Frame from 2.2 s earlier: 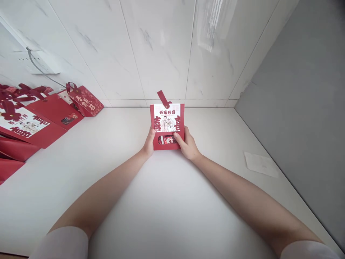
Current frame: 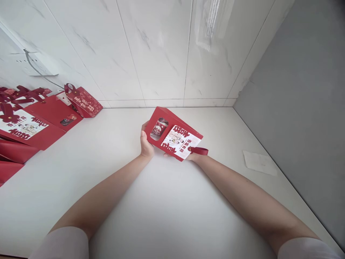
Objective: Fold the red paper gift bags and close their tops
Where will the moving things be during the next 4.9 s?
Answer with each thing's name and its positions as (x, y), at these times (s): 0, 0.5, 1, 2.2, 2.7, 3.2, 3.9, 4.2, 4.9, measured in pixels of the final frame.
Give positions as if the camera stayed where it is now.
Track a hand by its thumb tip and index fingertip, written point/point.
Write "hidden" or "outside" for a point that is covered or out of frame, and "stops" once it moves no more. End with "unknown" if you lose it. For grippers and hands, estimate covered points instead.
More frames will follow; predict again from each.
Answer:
red paper gift bag with white label and loop handle: (172, 134) (175, 124) (162, 127) (167, 126) (164, 134) (173, 127) (175, 129) (175, 129) (170, 125)
left hand: (143, 130)/(154, 124) (163, 134)/(162, 122) (155, 124)/(163, 121) (157, 126)/(162, 121) (155, 122)/(163, 125) (155, 131)/(160, 119) (158, 134)/(160, 120) (159, 134)/(160, 120) (159, 128)/(160, 119)

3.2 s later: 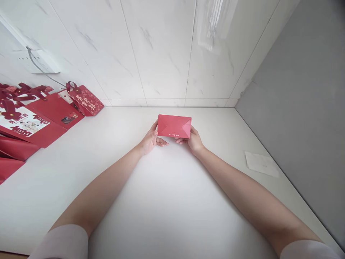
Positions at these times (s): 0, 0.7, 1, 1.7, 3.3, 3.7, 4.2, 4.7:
red paper gift bag with white label and loop handle: (174, 127) (176, 128) (176, 128) (172, 125) (171, 124) (167, 126) (167, 124) (171, 124)
left hand: (156, 130)/(161, 118) (159, 133)/(162, 119) (160, 133)/(161, 120) (160, 127)/(161, 119) (165, 140)/(167, 121) (159, 128)/(159, 117) (158, 128)/(161, 132) (159, 132)/(160, 140)
right hand: (182, 131)/(180, 125) (182, 131)/(181, 125) (182, 130)/(181, 124) (182, 130)/(185, 121) (176, 131)/(173, 121) (167, 145)/(176, 121) (167, 142)/(180, 119) (171, 136)/(181, 120)

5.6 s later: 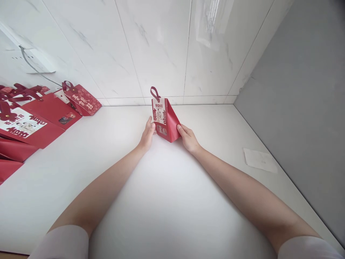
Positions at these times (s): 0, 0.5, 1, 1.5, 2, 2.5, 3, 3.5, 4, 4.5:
red paper gift bag with white label and loop handle: (164, 120) (168, 130) (179, 141) (181, 142) (180, 142) (176, 150) (175, 153) (174, 155) (175, 158) (174, 160)
left hand: (154, 124)/(154, 116) (163, 133)/(162, 125) (173, 146)/(174, 137) (174, 146)/(175, 137) (175, 145)/(175, 136) (176, 138)/(175, 134) (173, 140)/(171, 140) (173, 142)/(172, 144) (172, 145)/(164, 153) (171, 146)/(162, 154)
right hand: (178, 125)/(171, 125) (195, 118)/(186, 118) (178, 126)/(176, 111) (186, 126)/(181, 126) (189, 126)/(182, 123) (184, 135)/(180, 136) (183, 137)/(180, 139) (183, 139)/(181, 142) (185, 146)/(182, 149) (187, 147)/(183, 149)

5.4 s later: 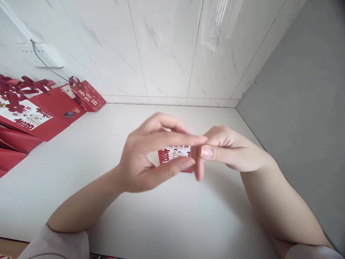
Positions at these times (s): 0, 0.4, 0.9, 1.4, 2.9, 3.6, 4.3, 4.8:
left hand: (193, 160)/(205, 141) (201, 175)/(225, 161) (202, 186)/(225, 175) (205, 188)/(225, 181) (198, 169)/(188, 161) (198, 172)/(187, 165) (200, 190)/(187, 174) (200, 168)/(186, 159)
right hand: (197, 154)/(201, 183) (197, 171)/(204, 201) (206, 186)/(212, 220) (203, 186)/(211, 219) (196, 161)/(212, 178) (196, 165)/(206, 177) (194, 174)/(206, 190) (193, 156)/(199, 182)

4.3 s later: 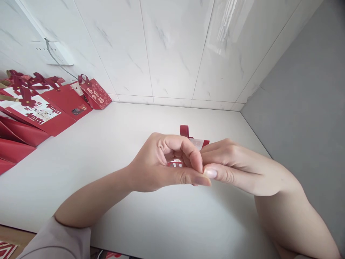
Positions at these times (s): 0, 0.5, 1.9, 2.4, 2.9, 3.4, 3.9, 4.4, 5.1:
left hand: (209, 190)/(196, 174) (210, 169)/(196, 159) (214, 185)/(195, 173) (207, 177)/(203, 181) (207, 179)/(201, 182) (222, 189)/(210, 182) (224, 196)/(201, 191) (216, 189)/(204, 188) (198, 164)/(186, 165)
right hand: (203, 174)/(213, 191) (202, 157)/(206, 183) (199, 159)/(204, 230) (203, 166)/(199, 221) (204, 170)/(204, 222) (213, 175)/(214, 213) (210, 180)/(216, 223) (210, 179)/(215, 220) (199, 160)/(197, 164)

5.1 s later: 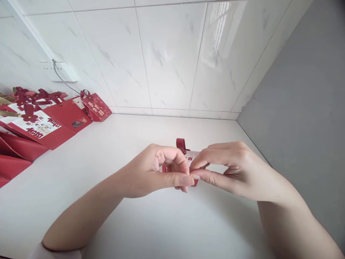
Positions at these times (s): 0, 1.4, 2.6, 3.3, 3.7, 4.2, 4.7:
red paper gift bag with white label and loop handle: (183, 160) (192, 174) (187, 172) (188, 171) (188, 172) (188, 172) (187, 175)
left hand: (195, 180)/(183, 181) (197, 165)/(192, 158) (191, 162)/(188, 156) (189, 151)/(193, 154) (191, 153)/(185, 162) (194, 161)/(190, 155) (194, 162)/(180, 163)
right hand: (196, 175)/(194, 179) (218, 163)/(210, 160) (214, 158)/(216, 157) (210, 160)/(208, 163) (210, 160)/(209, 162) (209, 160)/(210, 162) (209, 161)/(208, 164)

